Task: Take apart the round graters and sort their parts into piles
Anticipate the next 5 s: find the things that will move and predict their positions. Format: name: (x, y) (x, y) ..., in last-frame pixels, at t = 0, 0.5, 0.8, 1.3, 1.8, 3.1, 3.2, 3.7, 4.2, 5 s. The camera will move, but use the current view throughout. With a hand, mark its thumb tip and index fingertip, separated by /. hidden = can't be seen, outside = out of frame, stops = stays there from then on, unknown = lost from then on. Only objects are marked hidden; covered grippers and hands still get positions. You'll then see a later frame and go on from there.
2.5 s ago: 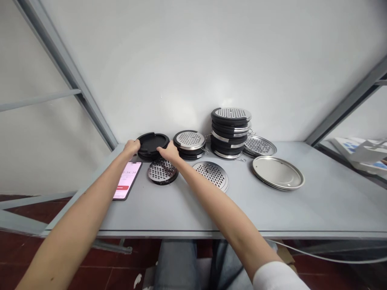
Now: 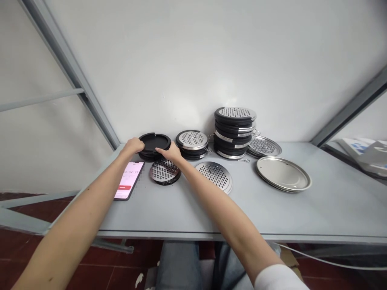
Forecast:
left hand: (147, 142)/(144, 144) (139, 136)/(141, 143) unknown
right hand: (156, 149)/(167, 143) (159, 146)/(168, 143) (157, 147)/(167, 142) (159, 148)/(168, 143) (158, 150)/(169, 144) (222, 186)/(212, 160) (223, 190)/(212, 161) (222, 189)/(212, 163) (222, 194)/(213, 162) (223, 195)/(213, 159)

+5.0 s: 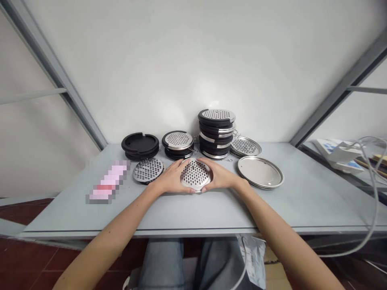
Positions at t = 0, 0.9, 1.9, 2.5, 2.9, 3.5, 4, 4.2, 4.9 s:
perforated steel lid with rim: (196, 174) (198, 168) (196, 162) (270, 147) (258, 141) (247, 144) stops
left hand: (193, 193)/(191, 158) (196, 183)/(191, 156) (175, 151)/(196, 163) (173, 149)/(190, 157) (172, 150)/(187, 156) (175, 154)/(187, 156) (188, 170)/(188, 160) (192, 192)/(192, 163) (190, 191)/(189, 160)
right hand: (204, 193)/(196, 159) (203, 179)/(197, 159) (213, 155)/(212, 151) (286, 145)/(289, 142) (271, 148)/(272, 148) (262, 146)/(263, 148) (264, 142)/(258, 139) (216, 158)/(210, 156) (198, 175)/(193, 168)

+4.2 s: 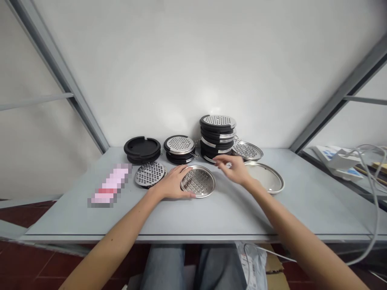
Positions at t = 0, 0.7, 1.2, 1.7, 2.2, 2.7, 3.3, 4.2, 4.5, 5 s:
flat perforated metal disc: (197, 181) (200, 181) (203, 183) (202, 187) (202, 187) (200, 198) (201, 201) stops
round steel tray: (197, 182) (199, 182) (201, 184) (201, 188) (202, 188) (202, 198) stops
left hand: (194, 197)/(194, 168) (191, 196)/(191, 165) (193, 192)/(196, 169) (190, 189)/(196, 171) (192, 189)/(196, 171) (189, 178)/(192, 179) (193, 180)/(193, 181) stops
right hand: (218, 163)/(212, 161) (200, 180)/(194, 173) (208, 164)/(205, 163) (207, 167)/(203, 169) (206, 170)/(202, 169) (204, 174)/(202, 171) (200, 185)/(199, 181) (202, 183)/(198, 182) stops

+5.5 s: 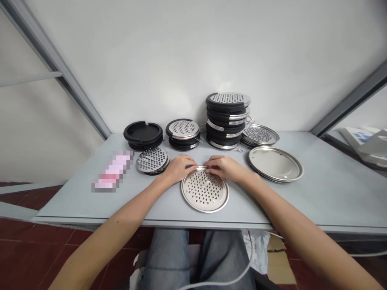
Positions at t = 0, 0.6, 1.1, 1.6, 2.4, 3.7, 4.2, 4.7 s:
flat perforated metal disc: (205, 188) (205, 188) (205, 188) (205, 188) (207, 181) (209, 182) (210, 178) (214, 169)
right hand: (206, 171)/(202, 168) (205, 171)/(202, 170) (206, 171)/(203, 170) (207, 169)/(205, 171) (208, 167)/(207, 168) (209, 167)/(207, 169) (212, 162)/(209, 164) (214, 150)/(212, 146)

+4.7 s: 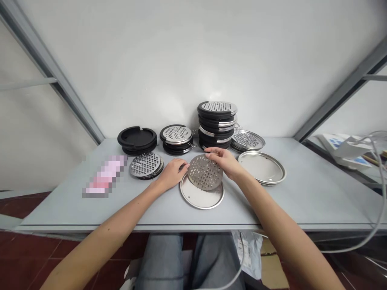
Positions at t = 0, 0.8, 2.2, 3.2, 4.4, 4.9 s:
flat perforated metal disc: (205, 172) (192, 160) (148, 161) stops
round steel tray: (202, 188) (203, 188) (203, 188) (214, 176) (267, 164) (263, 163)
left hand: (189, 165)/(189, 168) (197, 178)/(190, 144) (158, 166)/(140, 146) (199, 196)/(205, 198) (192, 172)/(194, 173) (192, 174)/(193, 176)
right hand: (205, 155)/(204, 151) (204, 159)/(201, 149) (206, 153)/(202, 154) (218, 157)/(216, 158) (256, 178)/(251, 167) (254, 176)/(251, 170)

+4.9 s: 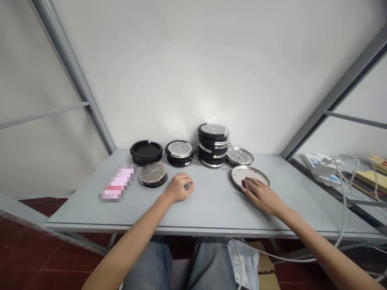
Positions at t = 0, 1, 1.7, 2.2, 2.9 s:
round steel tray: (250, 178) (239, 179) stops
round steel grater with black rim: (213, 130) (213, 132) (213, 129) (204, 152) (198, 176)
left hand: (193, 184)/(194, 186) (190, 179)/(190, 184) (194, 182)/(190, 189) (196, 187)/(179, 161) (193, 185)/(196, 175)
right hand: (244, 189)/(242, 184) (206, 142)/(212, 133) (210, 137)/(213, 129) (205, 171)/(205, 151) (208, 185)/(207, 171)

